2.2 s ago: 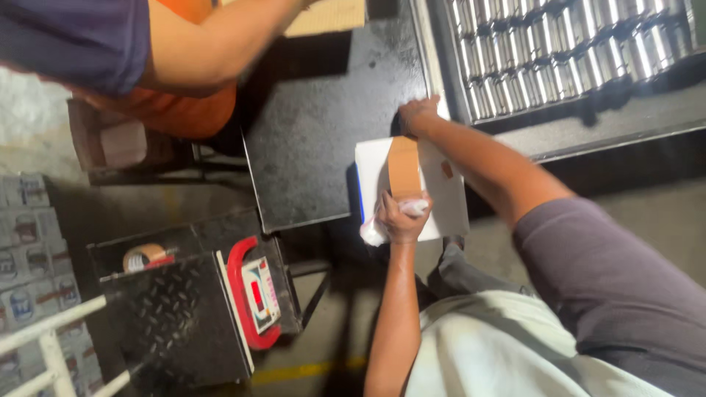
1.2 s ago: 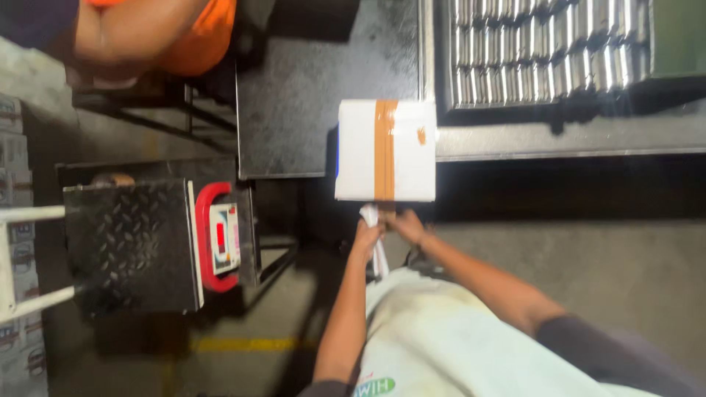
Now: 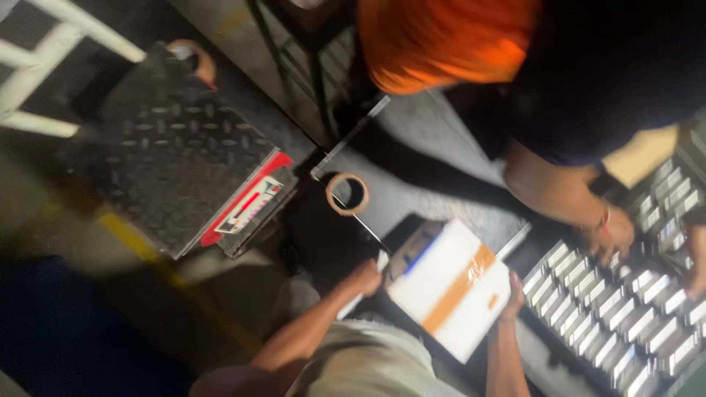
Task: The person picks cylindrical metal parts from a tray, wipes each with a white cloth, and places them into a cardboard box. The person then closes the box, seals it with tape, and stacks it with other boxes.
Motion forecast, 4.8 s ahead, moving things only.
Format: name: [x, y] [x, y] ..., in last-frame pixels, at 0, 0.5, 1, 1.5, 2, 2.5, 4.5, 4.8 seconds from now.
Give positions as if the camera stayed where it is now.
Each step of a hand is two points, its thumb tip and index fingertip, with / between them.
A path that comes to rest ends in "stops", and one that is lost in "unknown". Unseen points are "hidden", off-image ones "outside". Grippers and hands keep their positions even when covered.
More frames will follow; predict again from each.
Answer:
white taped carton: [447, 287] [313, 223] [244, 158] [238, 143] [260, 226] outside hidden hidden
white bundle of plastic sleeves: [370, 276] [245, 263] [186, 260] [139, 162] [293, 347] outside outside outside
left hand: [384, 267]/[381, 267] [253, 264]/[253, 256] [195, 243]/[171, 238] [133, 152]/[145, 141] [251, 286]/[242, 281] outside outside outside
right hand: [520, 264]/[507, 260] [375, 149]/[357, 151] [297, 139]/[302, 136] [244, 68]/[233, 78] [194, 174]/[197, 181] outside outside outside

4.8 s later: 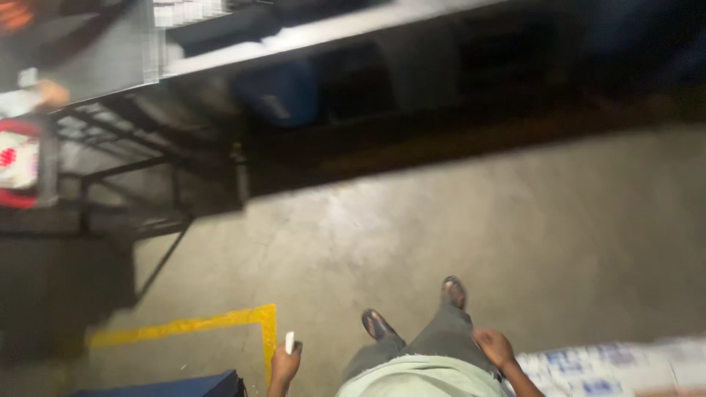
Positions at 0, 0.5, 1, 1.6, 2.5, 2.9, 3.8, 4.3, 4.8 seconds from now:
white bundle of plastic sleeves: [290, 343] [258, 322] [193, 244] [60, 94] [108, 80] [120, 86] [139, 96] [148, 101] [148, 108]
open cardboard box with dividers and parts: hidden hidden outside outside [103, 26] [108, 28] [117, 36] [129, 44] [139, 51]
left hand: [308, 335]/[303, 337] [273, 296]/[268, 304] [199, 218]/[202, 229] [66, 86]/[68, 91] [119, 84]/[114, 84] [129, 81]/[127, 85] [143, 98]/[143, 84] [153, 104]/[153, 88] [153, 107]/[154, 100]
right hand: [465, 321]/[463, 325] [371, 204]/[376, 214] [177, 107]/[177, 110] [138, 55]/[143, 32] [185, 91]/[185, 78] [177, 78]/[183, 71] [159, 105]/[161, 93] [160, 103]/[167, 94] [167, 99]/[179, 91]

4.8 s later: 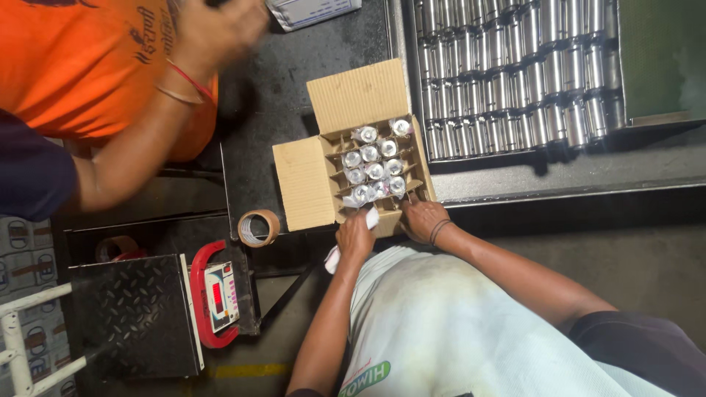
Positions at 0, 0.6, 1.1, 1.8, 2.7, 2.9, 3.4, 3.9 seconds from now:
white bundle of plastic sleeves: [364, 225] [382, 216] [420, 183] [430, 188] [355, 235] [353, 234] [377, 210] [380, 194]
clear plastic sleeve: hidden hidden [455, 185] [460, 178] [374, 211] [373, 208] hidden hidden
shiny metal cylinder: hidden hidden hidden [501, 167] [377, 208] [376, 206] hidden hidden
clear plastic sleeve: hidden hidden hidden hidden hidden hidden [418, 202] [406, 186]
left hand: [372, 226]/[369, 214] [379, 203]/[379, 189] [432, 197]/[425, 190] [447, 184]/[438, 189] [367, 225]/[358, 200] [362, 223]/[354, 204] [394, 190]/[395, 188] [396, 194]/[386, 192]
right hand: [398, 225]/[407, 210] [402, 208]/[403, 194] [457, 203]/[462, 195] [523, 169]/[512, 178] [371, 215]/[382, 201] [374, 206]/[389, 195] [420, 186]/[424, 187] [477, 117]/[500, 107]

